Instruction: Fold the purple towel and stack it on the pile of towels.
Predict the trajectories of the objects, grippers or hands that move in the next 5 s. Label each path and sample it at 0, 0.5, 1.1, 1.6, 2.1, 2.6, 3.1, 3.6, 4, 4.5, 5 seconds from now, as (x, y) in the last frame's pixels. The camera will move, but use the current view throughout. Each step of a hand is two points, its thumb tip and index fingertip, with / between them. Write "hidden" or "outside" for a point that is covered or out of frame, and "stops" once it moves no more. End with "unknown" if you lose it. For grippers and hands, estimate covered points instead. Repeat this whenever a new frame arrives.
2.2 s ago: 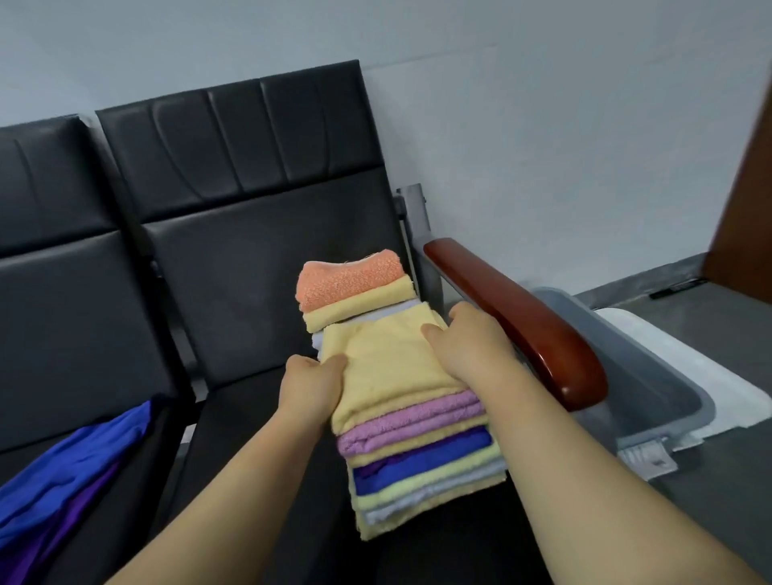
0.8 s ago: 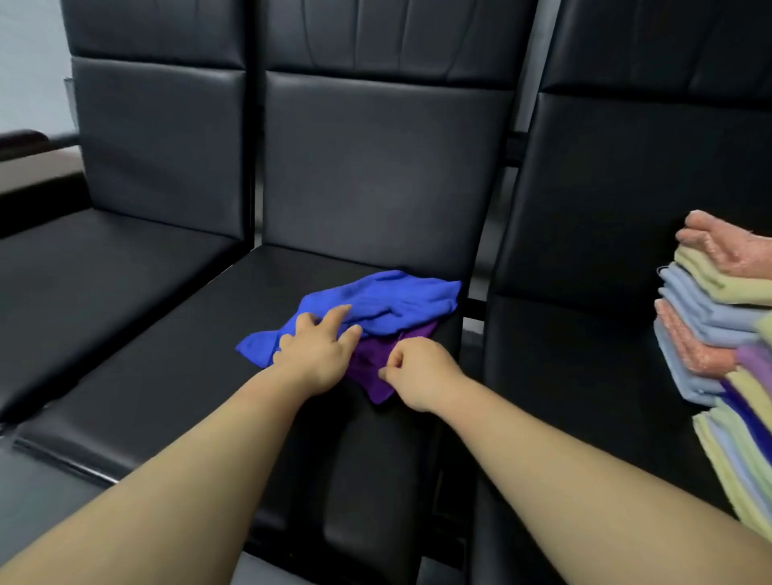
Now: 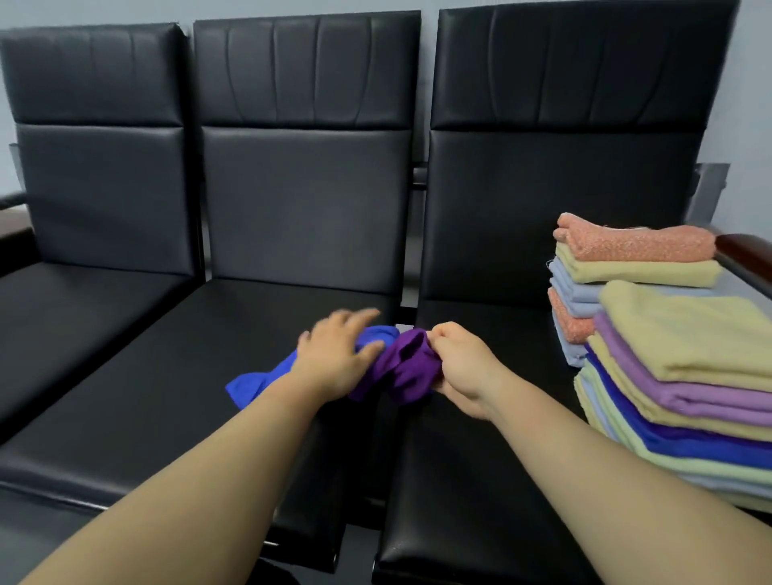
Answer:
purple towel: (404, 364) (407, 380) (404, 388) (397, 388) (462, 386) (496, 377) (482, 399) (459, 410) (439, 410) (445, 355) (455, 299)
blue towel: (271, 378) (263, 387) (323, 358) (260, 391) (270, 389) (318, 385) stops
left hand: (379, 341)/(372, 319) (347, 340)/(329, 346) (306, 340)/(308, 356) (345, 350)/(329, 329) (377, 371)/(353, 350) (458, 382)/(455, 384) (506, 344)/(489, 343) (403, 392)/(406, 385) (344, 382)/(342, 385) (331, 306)/(337, 315) (343, 289)/(354, 288)
right hand: (429, 335)/(421, 345) (471, 356)/(484, 367) (435, 384)/(434, 382) (408, 396)/(411, 361) (474, 397)/(471, 387) (500, 437)/(493, 389) (505, 387)/(508, 399) (511, 398)/(521, 398) (533, 395)/(541, 403) (531, 315)/(530, 305) (583, 289)/(571, 292)

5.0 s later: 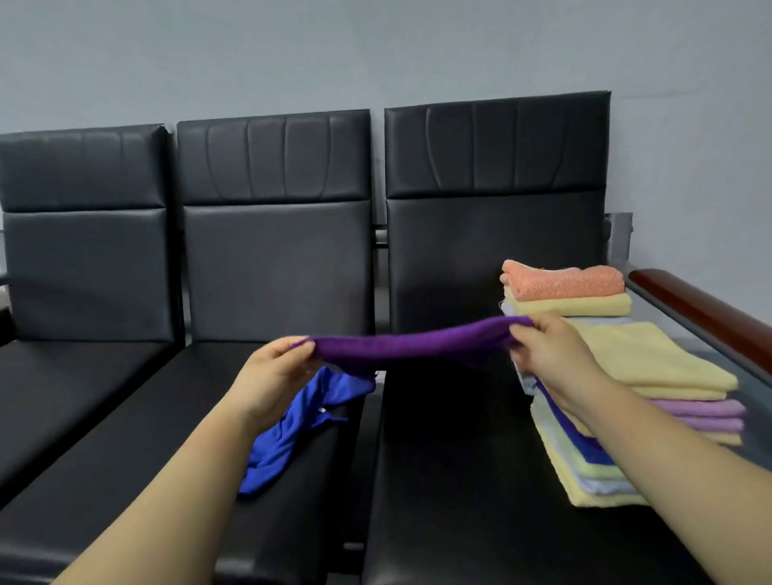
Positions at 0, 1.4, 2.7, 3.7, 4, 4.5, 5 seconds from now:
purple towel: (413, 347) (433, 435) (442, 463) (454, 469) (451, 469) (457, 465) (453, 461)
left hand: (313, 347)/(322, 346) (356, 369)/(359, 384) (436, 424)/(448, 404) (453, 449)/(435, 411) (455, 452)/(434, 411) (455, 447)/(430, 406) (411, 535)/(413, 481)
right hand: (514, 330)/(506, 333) (513, 407)/(519, 394) (471, 455)/(468, 458) (483, 452)/(494, 455) (476, 494)/(488, 441) (499, 510)/(509, 459) (515, 527)/(498, 527)

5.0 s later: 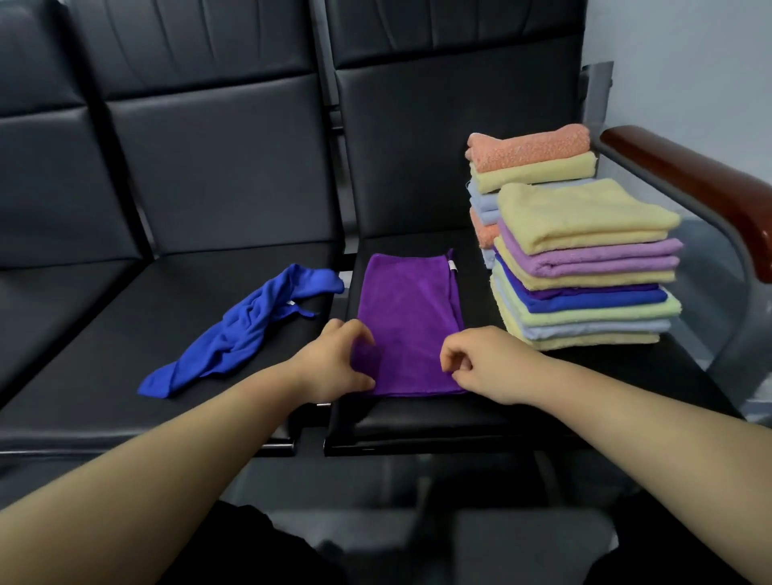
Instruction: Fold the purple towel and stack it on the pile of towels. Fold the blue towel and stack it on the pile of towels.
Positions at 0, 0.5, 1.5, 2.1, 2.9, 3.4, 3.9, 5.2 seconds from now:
purple towel: (408, 323) (406, 318) (414, 348) (405, 348) (428, 222) (565, 193) (552, 196) (576, 197)
blue towel: (239, 328) (239, 328) (239, 328) (239, 328) (239, 328) (239, 328) (239, 328) (374, 317)
left hand: (372, 386)/(373, 345) (356, 373)/(362, 359) (346, 310)/(351, 300) (359, 324)/(347, 337) (366, 193)/(366, 204) (503, 171)/(498, 177) (480, 196)/(463, 214) (350, 284)/(357, 283)
right hand: (462, 370)/(448, 371) (433, 390)/(441, 372) (456, 301)/(452, 310) (437, 319)/(457, 336) (478, 185)/(487, 181) (632, 148)/(650, 143) (578, 175)/(586, 175) (408, 322)/(418, 319)

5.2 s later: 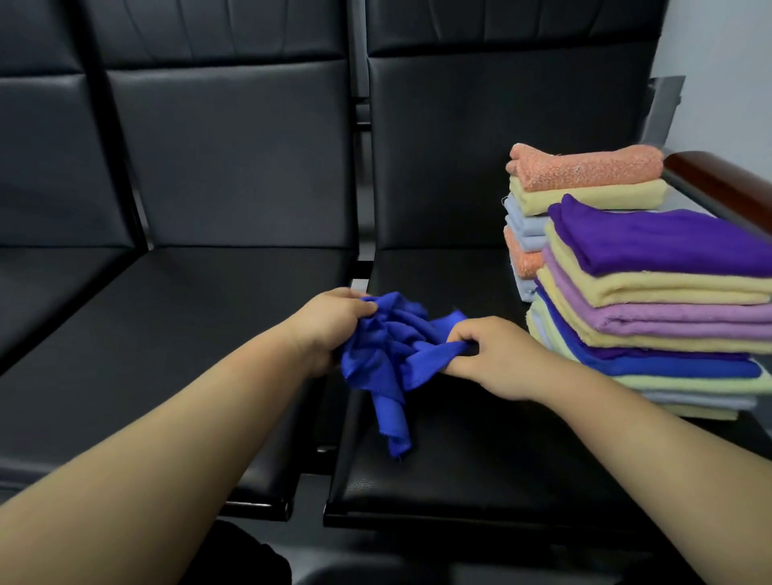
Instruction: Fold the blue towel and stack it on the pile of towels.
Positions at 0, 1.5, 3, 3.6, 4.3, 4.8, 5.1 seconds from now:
blue towel: (396, 352) (417, 357) (366, 360) (374, 370) (385, 378) (389, 369) (391, 368)
left hand: (371, 311)/(379, 310) (284, 342)/(297, 348) (246, 363)/(248, 367) (307, 339)/(305, 347) (286, 337)/(274, 343) (287, 317)/(290, 327) (292, 331)/(295, 319)
right hand: (437, 365)/(450, 363) (487, 316)/(499, 319) (468, 353)/(492, 359) (445, 336)/(459, 352) (476, 343)/(489, 358) stops

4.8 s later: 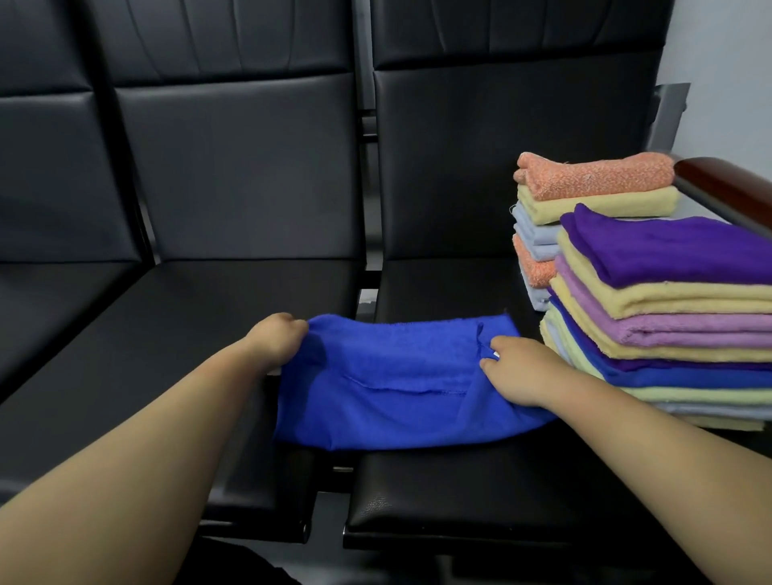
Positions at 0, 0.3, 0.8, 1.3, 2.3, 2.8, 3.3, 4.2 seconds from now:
blue towel: (404, 382) (405, 381) (405, 382) (407, 382) (405, 360) (406, 356) (408, 355) (472, 365)
left hand: (298, 330)/(301, 340) (302, 344)/(306, 332) (312, 342)/(312, 338) (312, 378)/(302, 374) (297, 309)/(296, 321) (300, 306)/(296, 314) (339, 330)/(316, 321) (442, 377)/(427, 343)
right hand: (490, 354)/(502, 367) (489, 354)/(502, 367) (488, 354)/(497, 368) (495, 353)/(514, 363) (510, 313)/(509, 317) (511, 306)/(513, 311) (479, 327)/(485, 301) (505, 404)/(501, 422)

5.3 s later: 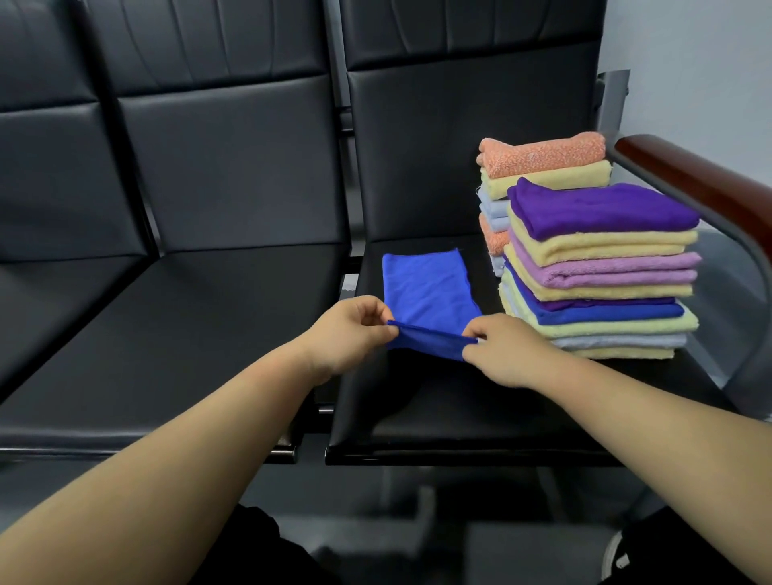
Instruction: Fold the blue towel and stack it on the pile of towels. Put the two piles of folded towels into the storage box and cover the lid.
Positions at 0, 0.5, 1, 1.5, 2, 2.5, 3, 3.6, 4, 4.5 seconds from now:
purple towel: (600, 209) (600, 209) (600, 209) (600, 209) (600, 209) (600, 209) (600, 209) (594, 248) (572, 252) (433, 261)
blue towel: (431, 304) (426, 349) (421, 330) (424, 329) (418, 313) (452, 206) (594, 186) (582, 212) (562, 221) (433, 223)
pile of folded yellow, lilac and blue towels: (600, 275) (600, 275) (600, 275) (600, 275) (600, 275) (600, 275) (600, 275) (592, 294) (570, 301) (436, 294)
left hand: (392, 331)/(388, 330) (359, 336)/(360, 333) (370, 289)/(367, 287) (385, 288)/(371, 298) (379, 296)/(375, 302) (401, 172)/(398, 183) (538, 160)/(532, 172) (577, 227)/(567, 282) (540, 230)/(554, 281) (402, 233)/(420, 253)
right hand: (469, 349)/(471, 355) (462, 343)/(452, 336) (472, 292)/(459, 276) (462, 299)/(481, 298) (455, 290)/(460, 295) (508, 172)/(526, 181) (644, 152)/(656, 163) (614, 219)/(597, 254) (613, 243)/(596, 280) (466, 240)/(450, 260)

